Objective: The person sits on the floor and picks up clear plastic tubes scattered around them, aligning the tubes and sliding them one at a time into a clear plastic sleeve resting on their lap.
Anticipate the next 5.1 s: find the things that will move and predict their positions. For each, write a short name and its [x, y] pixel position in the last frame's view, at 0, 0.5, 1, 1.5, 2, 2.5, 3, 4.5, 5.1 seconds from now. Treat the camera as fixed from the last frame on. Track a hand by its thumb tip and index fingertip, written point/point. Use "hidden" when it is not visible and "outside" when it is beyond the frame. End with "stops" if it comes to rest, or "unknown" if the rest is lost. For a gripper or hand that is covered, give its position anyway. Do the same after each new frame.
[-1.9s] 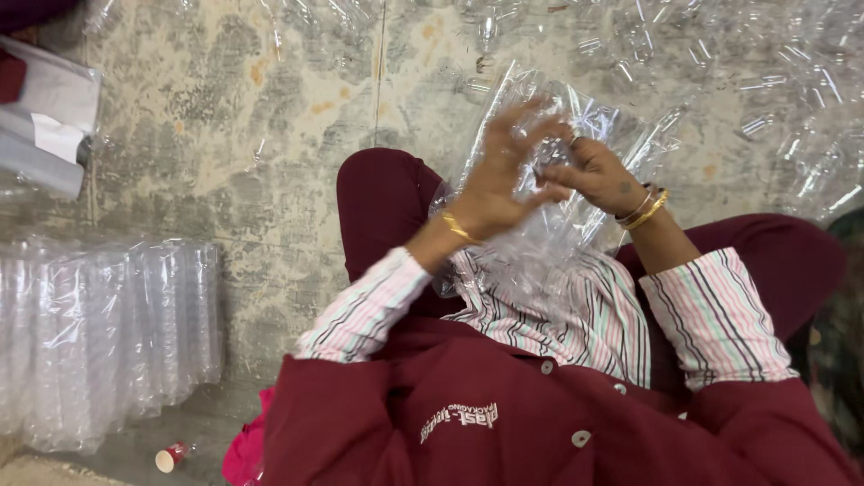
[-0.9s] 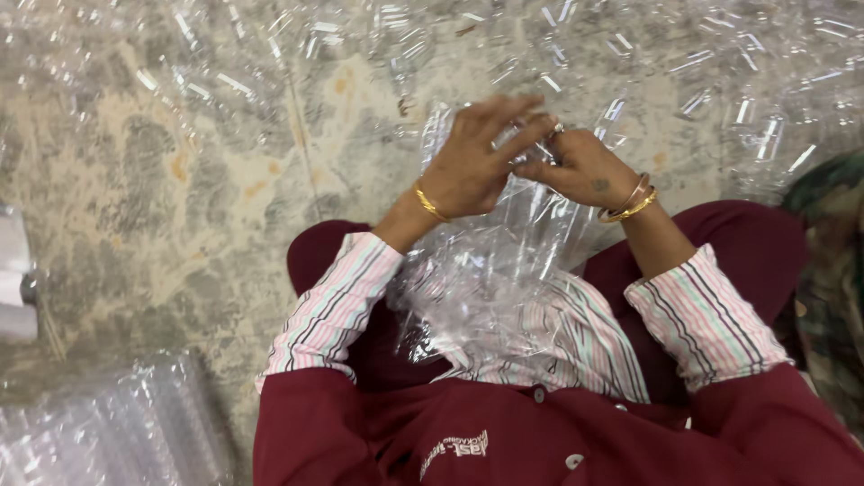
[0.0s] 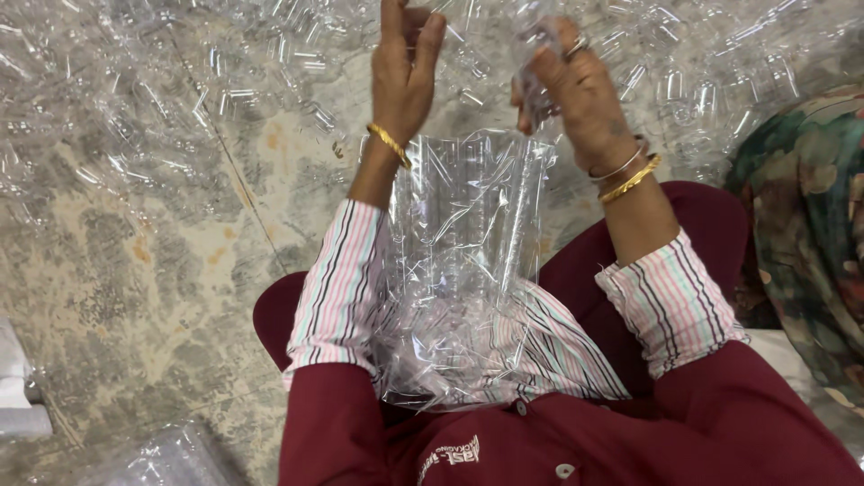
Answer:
stack of clear plastic tubes: [536, 65] [567, 48] [538, 52] [521, 72] [540, 47] [458, 178] [635, 31] [654, 33] [679, 1]
left hand: [430, 40]/[415, 12] [434, 13]/outside [488, 34]/outside [435, 42]/[415, 13] [254, 426]/[224, 403] [429, 164]/[406, 130] [468, 72]/[493, 37] [589, 21]/outside [723, 168]/[775, 160]
right hand: [546, 52]/[522, 55] [569, 35]/[543, 28] [496, 88]/[547, 25] [506, 102]/[523, 62] [524, 73]/[537, 59] [457, 210]/[433, 168] outside/[610, 2] outside outside

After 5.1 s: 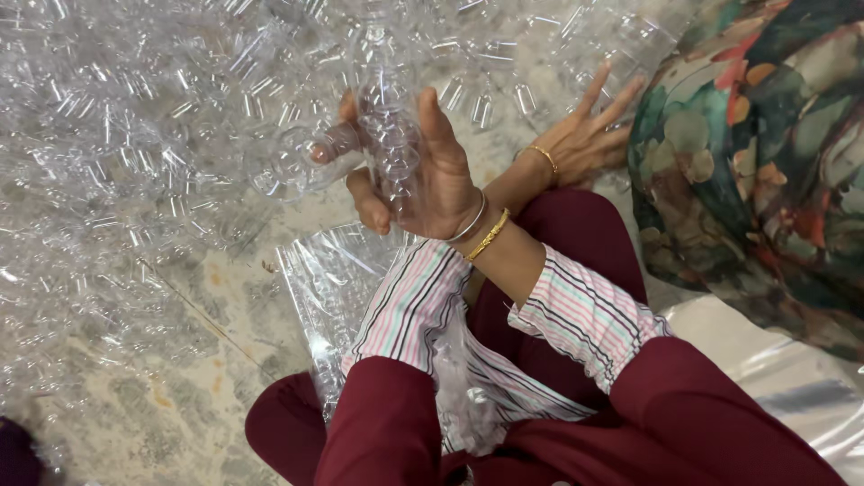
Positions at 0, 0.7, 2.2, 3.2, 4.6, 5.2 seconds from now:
clear plastic sleeve: [344, 297] [344, 297] [344, 297] [344, 297] [353, 444] outside
stack of clear plastic tubes: [389, 132] [409, 128] [400, 112] [341, 200] [322, 458] [362, 481]
left hand: [606, 161]/[651, 138] [387, 125]/[365, 67] [258, 121]/[228, 88] [83, 281]/[85, 204] outside/[303, 481] outside
right hand: [439, 86]/[350, 121] [451, 75]/[371, 98] [432, 69]/[371, 80] [355, 153]/[304, 214] [438, 426]/[416, 380] outside

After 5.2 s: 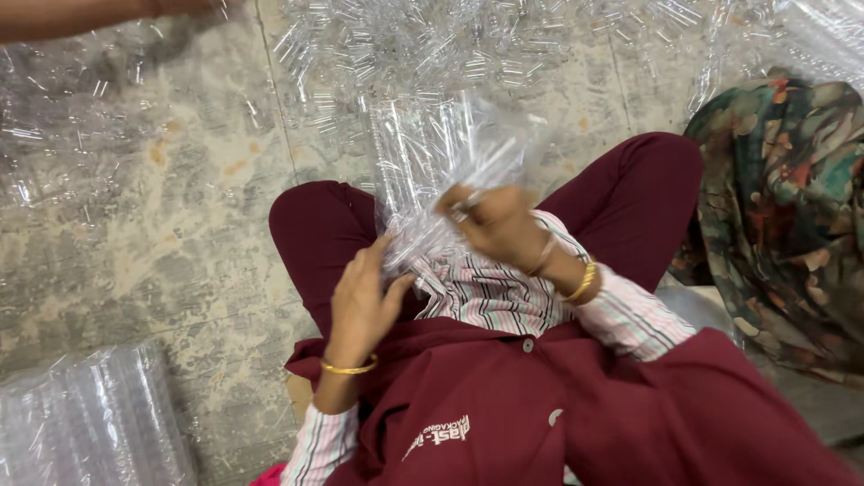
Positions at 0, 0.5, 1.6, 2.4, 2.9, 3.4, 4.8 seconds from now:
stack of clear plastic tubes: [432, 227] [414, 242] [409, 232] [397, 214] [390, 219] [434, 216] [445, 220]
left hand: [408, 279]/[389, 238] [369, 274]/[382, 232] [362, 284]/[349, 243] [374, 269]/[353, 230] [359, 286]/[337, 244] [391, 277]/[373, 237] [348, 218]/[343, 201]
right hand: [440, 214]/[439, 206] [419, 204]/[413, 202] [509, 137]/[523, 136] [481, 141]/[479, 136] [558, 116]/[550, 134] [544, 141]/[489, 93] [382, 284]/[308, 260]

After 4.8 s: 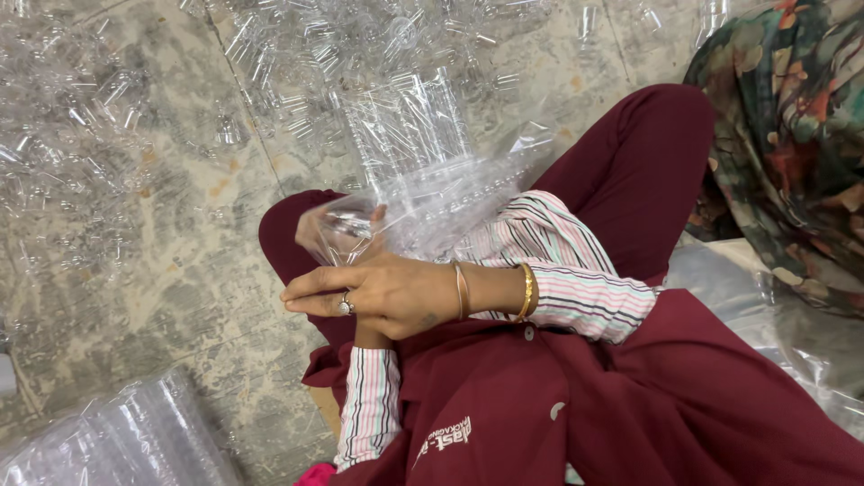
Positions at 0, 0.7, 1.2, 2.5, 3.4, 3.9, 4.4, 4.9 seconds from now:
clear plastic sleeve: [421, 182] [422, 180] [422, 188] [439, 184] [450, 188] [452, 170] stops
left hand: [337, 228]/[331, 210] [330, 225]/[309, 207] [377, 242]/[360, 206] [446, 307]/[451, 290] [396, 125]/[371, 89] [393, 49]/[398, 4] [293, 55]/[288, 50] [329, 62]/[327, 51]
right hand: [373, 308]/[287, 306] [359, 330]/[292, 317] [370, 364]/[296, 389] [414, 239]/[399, 205] [424, 184]/[409, 141] [478, 73]/[471, 36] [485, 73]/[481, 44] [488, 95]/[469, 43]

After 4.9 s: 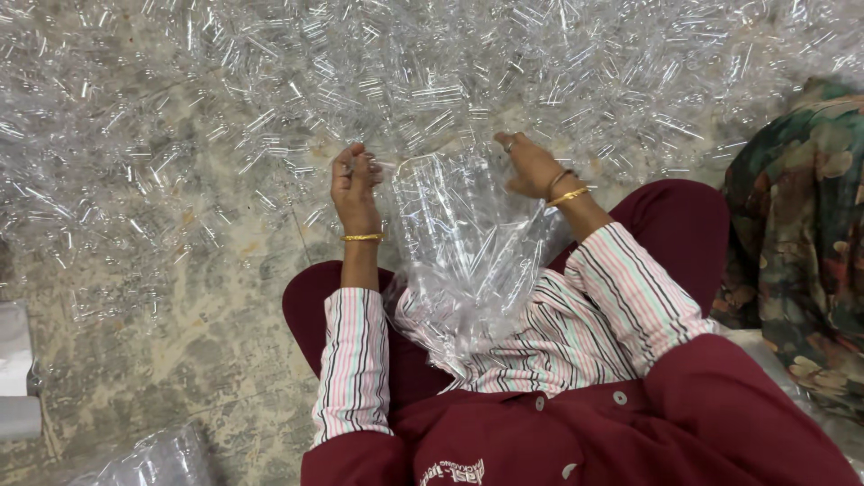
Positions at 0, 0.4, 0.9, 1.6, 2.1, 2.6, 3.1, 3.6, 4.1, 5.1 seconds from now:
stack of clear plastic tubes: hidden hidden hidden [509, 132] [501, 137] [509, 109] [499, 96] [504, 110] [507, 104] [481, 128]
small bunch of clear plastic tubes: hidden hidden hidden hidden hidden hidden hidden hidden [386, 133] [413, 134]
left hand: [360, 153]/[359, 141] [429, 150]/[428, 135] [413, 162]/[412, 149] [452, 99]/[440, 71] [460, 131]/[485, 96] [446, 134]/[426, 109] [439, 135]/[435, 95] [397, 110]/[375, 85] [410, 139]/[400, 103] [408, 157]/[389, 90]
right hand: [509, 179]/[492, 132] [497, 194]/[483, 134] [496, 196]/[488, 165] [509, 109]/[480, 112] [493, 131]/[490, 118] [528, 103]/[495, 86] [506, 101]/[488, 92] [527, 90]/[490, 96] [529, 84]/[493, 90] [499, 112]/[464, 124]

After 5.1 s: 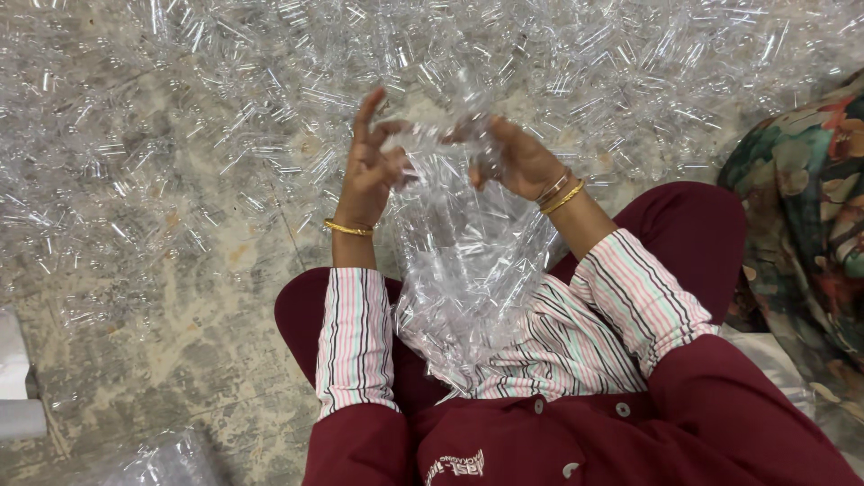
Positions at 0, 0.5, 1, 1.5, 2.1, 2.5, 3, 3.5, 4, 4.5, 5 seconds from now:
stack of clear plastic tubes: [481, 132] [488, 132] [489, 124] [485, 132] [472, 141] [477, 137] [491, 127] [446, 171] [487, 185] [389, 303] [355, 341]
small bunch of clear plastic tubes: [405, 142] [390, 136] [378, 145] [377, 141] [344, 131] [376, 131] hidden hidden hidden hidden hidden
left hand: [400, 169]/[376, 93] [377, 142]/[365, 99] [365, 147]/[386, 113] [362, 141]/[362, 125] [333, 151]/[299, 106] [360, 143]/[352, 103] [439, 159]/[418, 122] [420, 204]/[394, 123] [367, 192]/[376, 154] [254, 447]/[192, 374] [357, 382]/[328, 347]
right hand: [500, 116]/[461, 127] [510, 105]/[466, 115] [510, 101]/[467, 110] [506, 107]/[463, 118] [491, 121]/[450, 134] [502, 111]/[457, 121] [516, 97]/[468, 105] [472, 155]/[448, 156] [514, 157]/[463, 179] [459, 334]/[451, 291] [423, 370]/[413, 356]

